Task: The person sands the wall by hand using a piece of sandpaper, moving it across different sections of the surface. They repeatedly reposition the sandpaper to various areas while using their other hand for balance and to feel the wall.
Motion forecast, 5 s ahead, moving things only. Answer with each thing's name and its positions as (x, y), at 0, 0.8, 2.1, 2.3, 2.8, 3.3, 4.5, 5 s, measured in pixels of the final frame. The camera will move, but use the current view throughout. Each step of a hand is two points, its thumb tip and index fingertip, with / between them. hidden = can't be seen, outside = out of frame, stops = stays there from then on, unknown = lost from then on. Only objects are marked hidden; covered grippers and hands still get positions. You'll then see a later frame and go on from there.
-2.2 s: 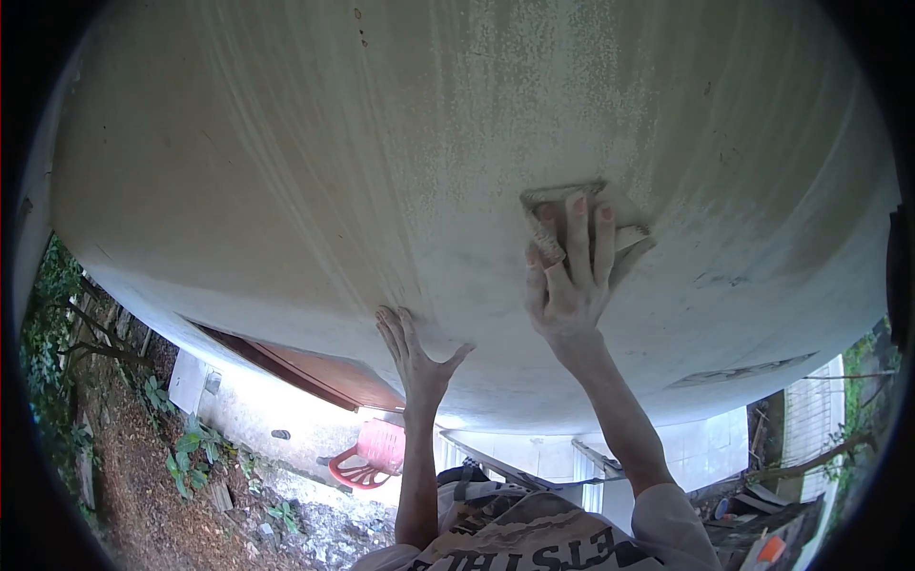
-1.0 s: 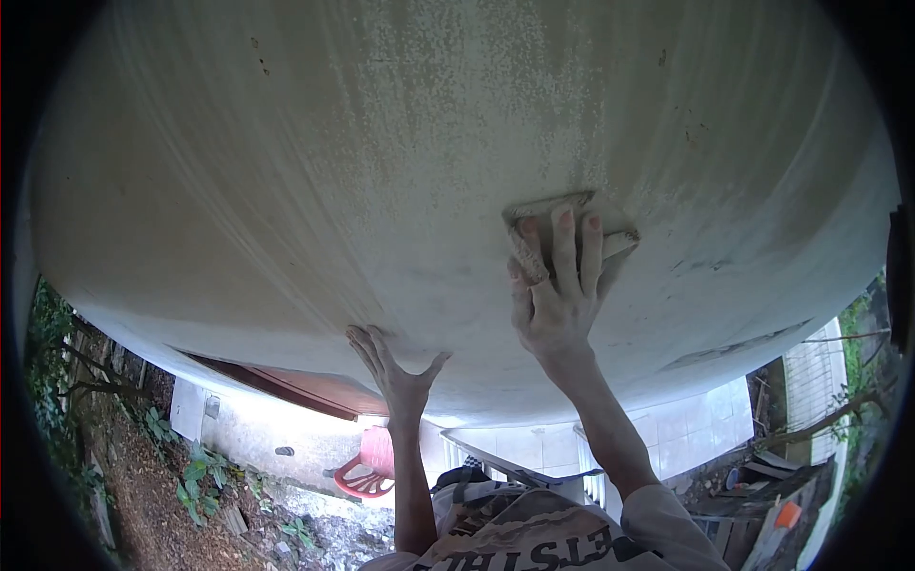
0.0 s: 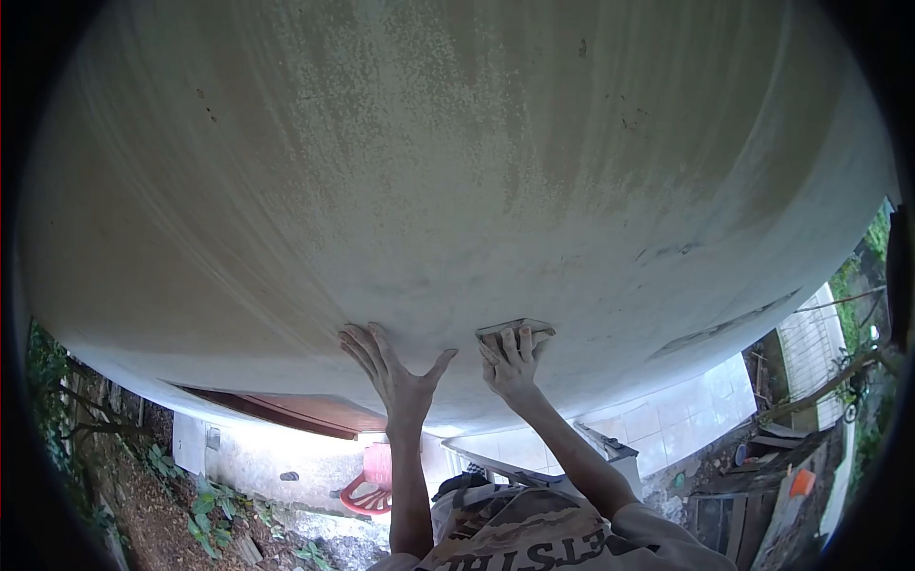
folded sandpaper: (515, 335) (651, 214) (458, 356) (523, 319) (478, 338) (446, 342) (406, 326) (461, 338)
right hand: (483, 350)/(484, 330) (593, 244)/(618, 206) (438, 370)/(433, 351) (488, 336)/(491, 314) (452, 356)/(449, 337) (422, 356)/(411, 337) (394, 352)/(378, 329) (437, 354)/(428, 333)

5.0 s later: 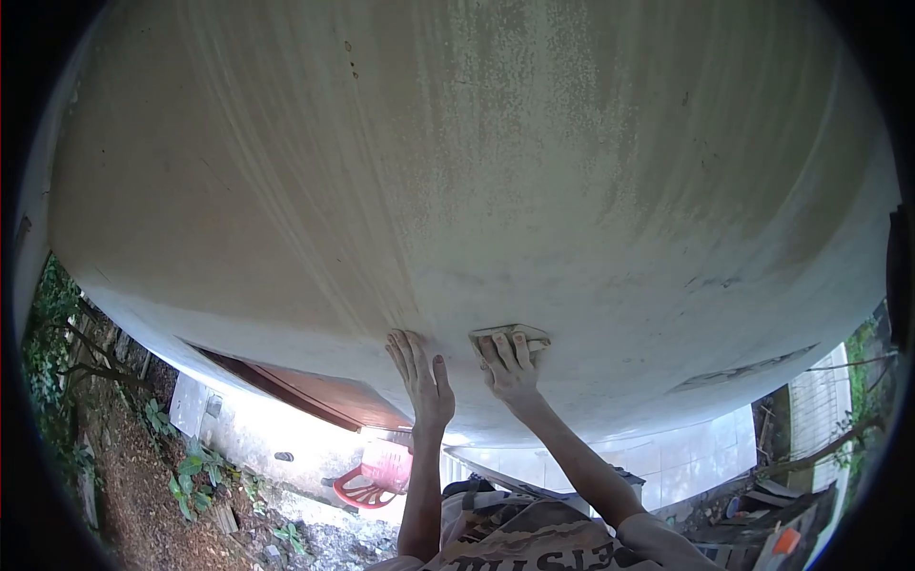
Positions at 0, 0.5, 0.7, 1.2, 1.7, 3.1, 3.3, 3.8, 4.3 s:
folded sandpaper: (510, 341) (562, 325) (605, 295) (597, 336) (639, 330) (812, 259) (680, 323) (685, 298) (671, 288)
left hand: (439, 358)/(409, 334) (460, 355)/(418, 330) (482, 344)/(438, 312) unknown
right hand: (484, 354)/(480, 332) (522, 338)/(531, 315) (566, 315)/(576, 285) (562, 352)/(572, 329) (605, 336)/(624, 315) (791, 266)/(800, 248) (646, 330)/(667, 308) (643, 301)/(667, 275) (628, 294)/(657, 266)

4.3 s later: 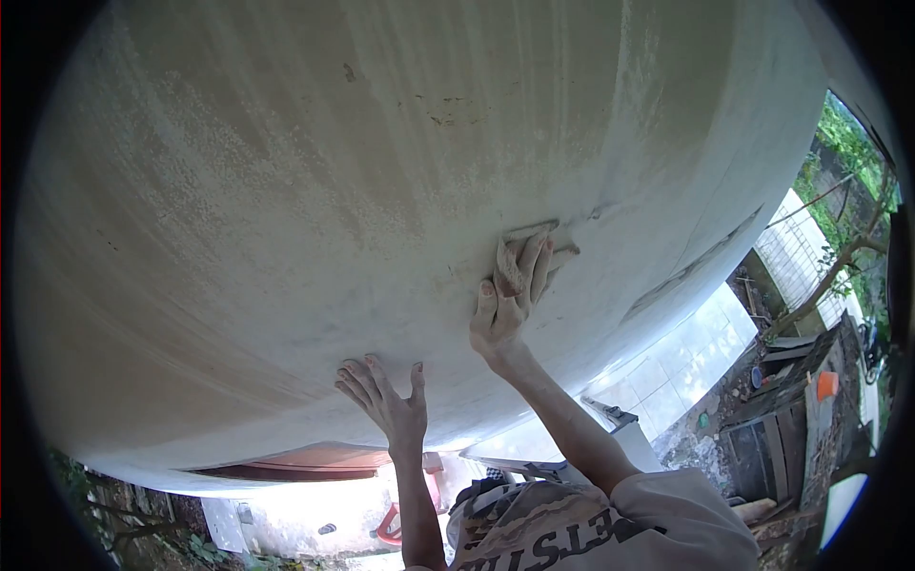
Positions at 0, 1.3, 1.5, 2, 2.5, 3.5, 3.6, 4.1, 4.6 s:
folded sandpaper: (532, 257) (505, 319) (546, 224) (415, 313) (430, 330) (410, 348) (369, 327) (388, 370) (396, 378)
right hand: (487, 284)/(506, 243) (471, 342)/(475, 317) (497, 263)/(519, 221) (392, 353)/(373, 325) (456, 370)/(451, 346) (491, 345)/(502, 311) (485, 341)/(501, 304) (474, 326)/(486, 290) (473, 329)/(493, 288)

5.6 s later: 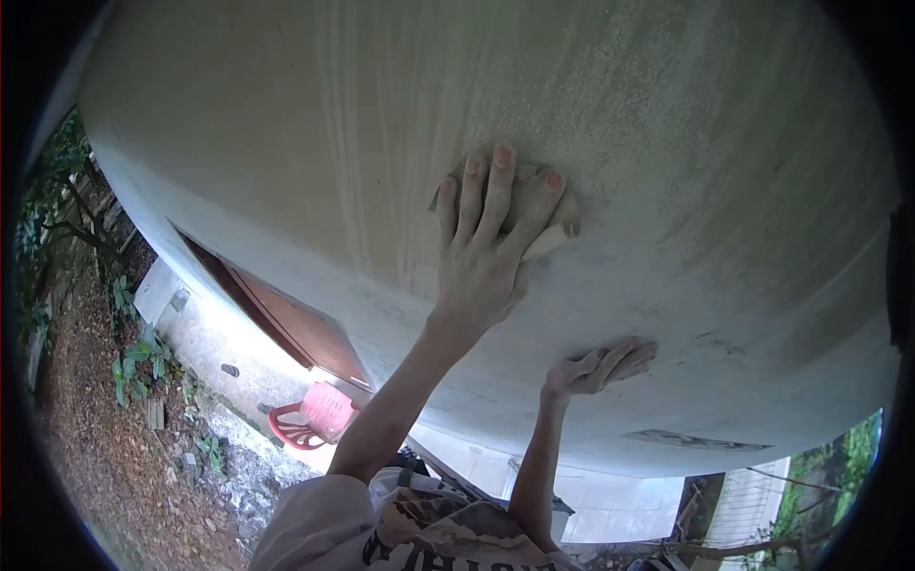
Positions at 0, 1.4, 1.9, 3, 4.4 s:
folded sandpaper: (508, 207) (511, 261) (548, 169) hidden (634, 43)
left hand: (514, 236)/(551, 182) (509, 292)/(546, 244) (552, 205)/(586, 148) unknown
right hand: (603, 353)/(637, 337) (642, 336)/(667, 303) (645, 334)/(666, 305) (677, 332)/(688, 298) (663, 337)/(673, 304)

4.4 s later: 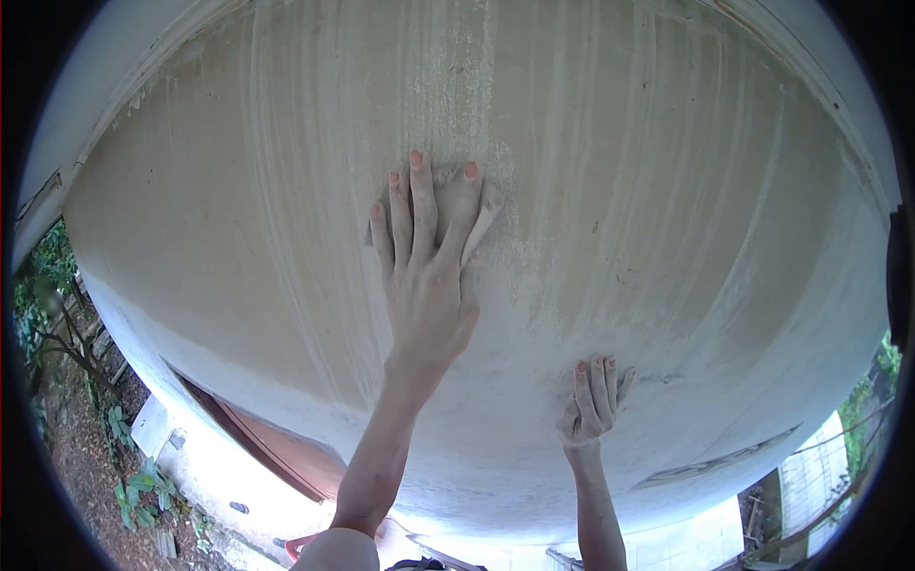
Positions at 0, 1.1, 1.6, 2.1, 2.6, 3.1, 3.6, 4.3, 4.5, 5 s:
folded sandpaper: (436, 211) (514, 382) (449, 431) (485, 395) (540, 332) (546, 386) (577, 365) (576, 372) (579, 387) (564, 419)
left hand: (459, 242)/(478, 177) (522, 395)/(545, 368) (456, 445)/(473, 426) (493, 410)/(515, 388) (541, 352)/(576, 325) (549, 402)/(582, 380) (527, 403)/(534, 374) (474, 402)/(465, 372) (474, 406)/(463, 377) (484, 412)/(452, 378)
right hand: (583, 393)/(579, 365) (577, 396)/(582, 367) (580, 396)/(586, 368) (581, 398)/(587, 370) (570, 413)/(579, 385) (599, 434)/(595, 411) (532, 390)/(566, 344) (528, 385)/(540, 359) (540, 401)/(552, 374) (535, 424)/(547, 405)

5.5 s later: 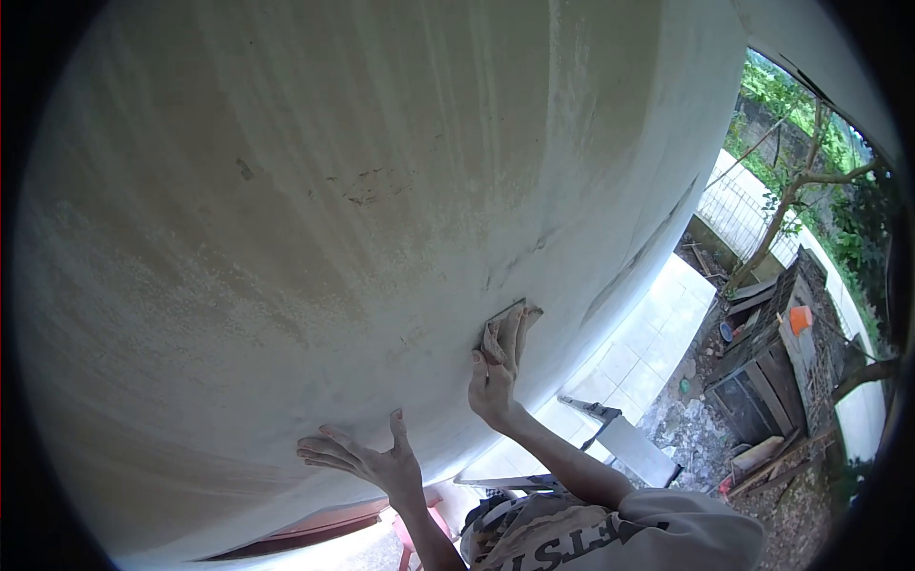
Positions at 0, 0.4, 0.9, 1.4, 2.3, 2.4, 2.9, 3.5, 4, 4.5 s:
folded sandpaper: (508, 331) (596, 218) (626, 191) (661, 158) (674, 117) (658, 141) (651, 147) (594, 206) (616, 200) (609, 228)
left hand: (397, 414)/(319, 426) (406, 407)/(320, 425) (406, 408)/(321, 428) (425, 395)/(334, 408) unknown
right hand: (481, 344)/(488, 312) (570, 233)/(576, 210) (621, 194)/(625, 174) (654, 165)/(650, 145) (664, 125)/(654, 114) (642, 146)/(636, 134) (638, 153)/(630, 139) (581, 216)/(577, 208) (605, 207)/(601, 182) (596, 239)/(597, 216)

